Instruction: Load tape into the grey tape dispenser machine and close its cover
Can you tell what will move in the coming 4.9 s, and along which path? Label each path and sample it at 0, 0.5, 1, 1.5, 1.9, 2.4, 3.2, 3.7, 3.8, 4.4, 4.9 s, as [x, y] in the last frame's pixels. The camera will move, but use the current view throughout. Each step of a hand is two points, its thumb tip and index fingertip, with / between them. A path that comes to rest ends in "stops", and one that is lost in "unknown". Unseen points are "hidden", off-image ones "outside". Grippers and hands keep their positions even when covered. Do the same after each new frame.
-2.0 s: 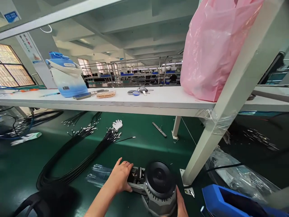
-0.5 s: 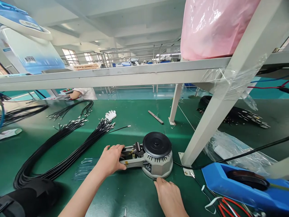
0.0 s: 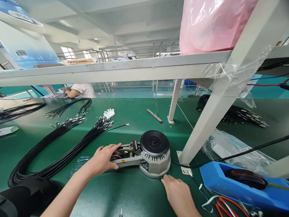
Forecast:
right hand: [163, 179]/[161, 186] [163, 179]/[161, 186] [160, 179]/[158, 185] [158, 180]/[156, 184] [161, 182]/[156, 184] [158, 180]/[154, 183] [156, 180]/[155, 183] [157, 179]/[155, 183] [158, 184]/[157, 187] [166, 180]/[165, 187] [162, 191]/[163, 199]

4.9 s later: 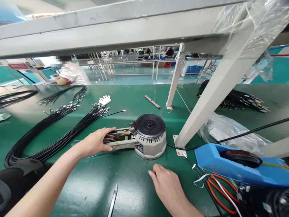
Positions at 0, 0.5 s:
right hand: [155, 171]/[155, 177] [154, 160]/[154, 165]

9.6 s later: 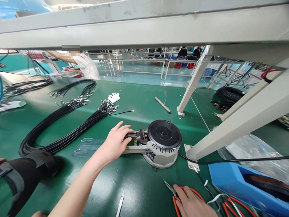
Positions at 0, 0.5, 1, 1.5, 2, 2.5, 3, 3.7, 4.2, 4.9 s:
orange-handled scissors: hidden hidden [169, 192] [156, 159] [154, 155] [155, 155] [156, 154] [156, 154] [155, 153] [161, 154]
left hand: [129, 137]/[132, 134] [134, 135]/[132, 141] [136, 135]/[134, 140] [139, 135]/[138, 137] [141, 134]/[141, 137] [141, 134]/[142, 136] [142, 134]/[143, 136] [142, 133]/[147, 131] [141, 133]/[143, 128] [142, 133]/[146, 130]

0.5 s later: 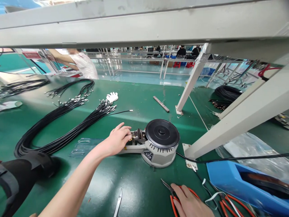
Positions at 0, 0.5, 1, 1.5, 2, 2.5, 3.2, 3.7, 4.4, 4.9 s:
orange-handled scissors: hidden [166, 192] [153, 159] [151, 155] [152, 155] [152, 154] [153, 154] [152, 153] [157, 154] [155, 156]
left hand: [132, 135]/[129, 141] [134, 135]/[132, 140] [137, 134]/[136, 136] [139, 134]/[139, 137] [139, 133]/[140, 135] [139, 133]/[140, 136] [140, 133]/[144, 131] [139, 133]/[141, 127] [140, 133]/[143, 129] [141, 134]/[145, 133]

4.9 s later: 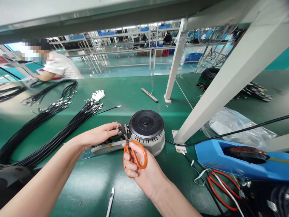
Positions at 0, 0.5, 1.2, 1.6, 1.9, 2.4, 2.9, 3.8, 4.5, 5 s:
orange-handled scissors: [131, 151] [132, 149] [139, 177] [180, 166] [172, 175] stops
roll of amber tape: hidden hidden [96, 142] [95, 144] [95, 142] [95, 142] [94, 143] [80, 146] stops
left hand: [122, 130]/[129, 128] [122, 129]/[130, 126] [104, 131]/[103, 134] [109, 129]/[107, 134] [110, 132]/[107, 137] [112, 132]/[109, 140] [108, 131]/[112, 134] [115, 128]/[116, 133] [116, 129]/[120, 132] [110, 133]/[109, 139]
right hand: [132, 144]/[125, 146] [132, 142]/[126, 144] [138, 168]/[135, 169] [163, 169]/[156, 164] [117, 141]/[115, 140] [110, 132]/[112, 136] [115, 127]/[115, 134] [117, 124]/[118, 129] [120, 124]/[121, 131] [123, 127]/[125, 135]

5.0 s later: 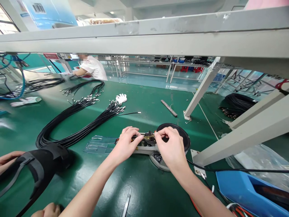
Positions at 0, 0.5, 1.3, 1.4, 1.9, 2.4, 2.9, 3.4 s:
left hand: [143, 135]/[141, 140] [143, 139]/[139, 143] [142, 142]/[139, 146] [142, 142]/[139, 146] [141, 143]/[138, 146] [141, 142]/[139, 145] [143, 138]/[141, 142] [143, 137]/[141, 140]
right hand: [157, 133]/[159, 141] [157, 139]/[159, 146] [156, 141]/[157, 146] [156, 141]/[157, 146] [157, 141]/[157, 146] [157, 140]/[158, 145] [157, 135]/[159, 140] [159, 134]/[160, 138]

